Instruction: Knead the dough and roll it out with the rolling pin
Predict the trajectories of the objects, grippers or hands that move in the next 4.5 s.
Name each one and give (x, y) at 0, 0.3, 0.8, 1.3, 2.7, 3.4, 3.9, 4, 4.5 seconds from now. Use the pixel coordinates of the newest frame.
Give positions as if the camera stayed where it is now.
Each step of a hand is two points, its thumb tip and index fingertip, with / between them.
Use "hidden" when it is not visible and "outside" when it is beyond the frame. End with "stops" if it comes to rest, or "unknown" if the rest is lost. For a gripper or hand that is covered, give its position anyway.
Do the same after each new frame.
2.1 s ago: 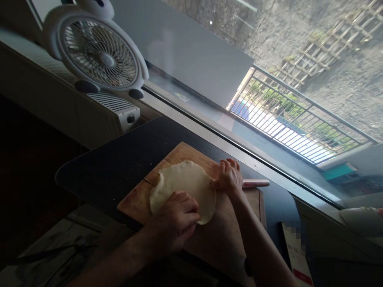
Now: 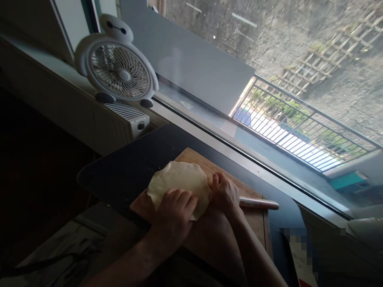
flat round sheet of dough: (179, 189) (180, 189) (193, 194) (191, 191) stops
wooden rolling pin: (244, 203) (245, 199) (255, 216) (251, 208) (252, 206) (266, 239) (254, 238) (252, 226) (252, 220)
left hand: (191, 213)/(200, 200) (196, 211)/(203, 201) (208, 222)/(213, 220) (211, 218)/(214, 218) (211, 218)/(214, 218) (209, 219)/(209, 219) (208, 217)/(207, 219) stops
right hand: (217, 173)/(214, 176) (223, 175)/(219, 177) (228, 187)/(224, 189) (225, 184)/(221, 177) (227, 182)/(223, 184) (235, 207)/(235, 216) (221, 198)/(218, 198) (226, 186)/(223, 185) (230, 183)/(224, 176)

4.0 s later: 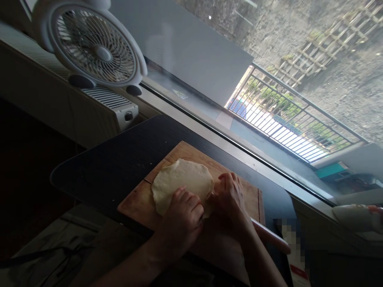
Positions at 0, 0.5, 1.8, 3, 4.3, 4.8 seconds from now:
flat round sheet of dough: (183, 188) (183, 188) (182, 189) (189, 198) (186, 197) (187, 194)
wooden rolling pin: (249, 222) (248, 216) (243, 220) (244, 203) (239, 200) (249, 221)
left hand: (204, 216)/(202, 219) (204, 216)/(201, 220) (204, 215)/(202, 219) (197, 221)/(203, 221) (199, 221)/(203, 220) (201, 218)/(207, 216)
right hand: (223, 183)/(219, 181) (226, 179)/(220, 172) (215, 189)/(212, 177) (224, 173)/(218, 174) (217, 185)/(214, 176) (224, 185)/(222, 183)

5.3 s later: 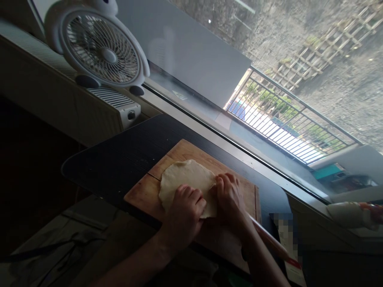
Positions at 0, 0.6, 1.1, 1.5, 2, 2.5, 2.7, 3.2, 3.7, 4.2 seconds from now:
flat round sheet of dough: (188, 188) (187, 188) (187, 187) (183, 184) (182, 184) (182, 183) (180, 183) (181, 183) (179, 170) (194, 182)
wooden rolling pin: (251, 222) (247, 221) (246, 214) (249, 217) (241, 200) (240, 197) (236, 203) (237, 201) (243, 198) (249, 210)
left hand: (201, 213)/(205, 208) (201, 210)/(204, 209) (202, 211)/(206, 208) (185, 207)/(196, 200) (195, 211)/(200, 206) (196, 210)/(202, 206) (197, 210)/(202, 205) (196, 210)/(201, 207) (188, 191)/(193, 190) (202, 209)/(205, 210)
right hand: (221, 179)/(217, 178) (218, 182)/(221, 172) (218, 178)/(218, 171) (221, 186)/(220, 195) (217, 165)/(214, 170) (214, 163)/(212, 162) (210, 173)/(209, 167) (210, 171)/(210, 165) (218, 167)/(216, 178) (224, 176)/(223, 181)

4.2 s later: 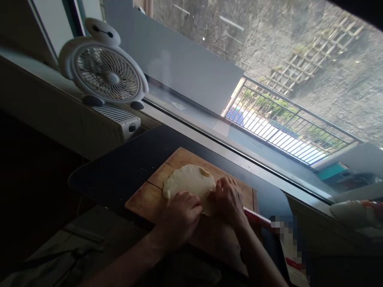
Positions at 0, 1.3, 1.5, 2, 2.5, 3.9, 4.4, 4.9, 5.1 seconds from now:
wooden rolling pin: (244, 213) (241, 198) (237, 212) (237, 209) (237, 206) (241, 196) (230, 183) (229, 181) (232, 195)
left hand: (198, 214)/(202, 215) (198, 213)/(202, 216) (198, 213)/(201, 216) (198, 213)/(202, 216) (199, 213)/(201, 217) (198, 202)/(198, 201) (195, 216)/(201, 211) stops
right hand: (219, 181)/(218, 187) (218, 170)/(216, 169) (213, 191)/(213, 182) (213, 186)/(212, 179) (212, 179)/(212, 173) (222, 171)/(220, 187) (214, 157)/(211, 163) (212, 157)/(211, 158) (213, 180)/(211, 174)

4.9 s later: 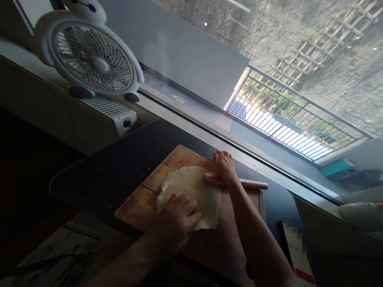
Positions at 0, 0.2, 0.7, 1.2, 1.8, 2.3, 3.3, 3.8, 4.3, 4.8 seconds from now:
flat round sheet of dough: (189, 197) (188, 197) (187, 193) (181, 188) (180, 186) (180, 187) (180, 187) (181, 188) (182, 187) (181, 184)
wooden rolling pin: (235, 183) (239, 199) (236, 183) (239, 200) (238, 195) (239, 196) (241, 189) (238, 187) (236, 178) (238, 182)
left hand: (196, 225)/(205, 216) (197, 225)/(203, 218) (180, 213)/(194, 211) (200, 212)/(202, 214) (198, 212)/(203, 213) (199, 212)/(202, 214) (199, 212)/(204, 213) (200, 212)/(204, 214) (200, 212)/(204, 213) (199, 193)/(201, 194)
right hand: (217, 156)/(215, 156) (218, 182)/(216, 174) (218, 156)/(215, 162) (220, 177)/(218, 184) (216, 180)/(214, 174) (221, 181)/(216, 178) (223, 173)/(223, 168) (219, 174)/(219, 167) (215, 161)/(215, 159) (216, 166)/(215, 164)

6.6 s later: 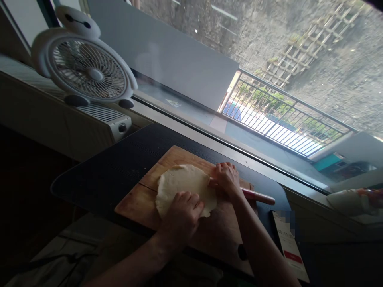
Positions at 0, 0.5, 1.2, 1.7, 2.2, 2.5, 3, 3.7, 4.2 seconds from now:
wooden rolling pin: (242, 192) (240, 194) (238, 185) (237, 186) (240, 200) (236, 188) (237, 193) (236, 184) (236, 183)
left hand: (199, 215)/(204, 208) (199, 216)/(204, 208) (198, 217)/(204, 209) (192, 209)/(198, 208) (198, 212)/(202, 212) (195, 220)/(201, 217) stops
right hand: (218, 166)/(217, 170) (213, 170)/(210, 170) (212, 158)/(214, 153) (215, 162)/(214, 165) (218, 175)/(217, 187) (216, 158)/(214, 165) (214, 170)/(212, 167) (211, 161)/(211, 160) (210, 162)/(211, 161)

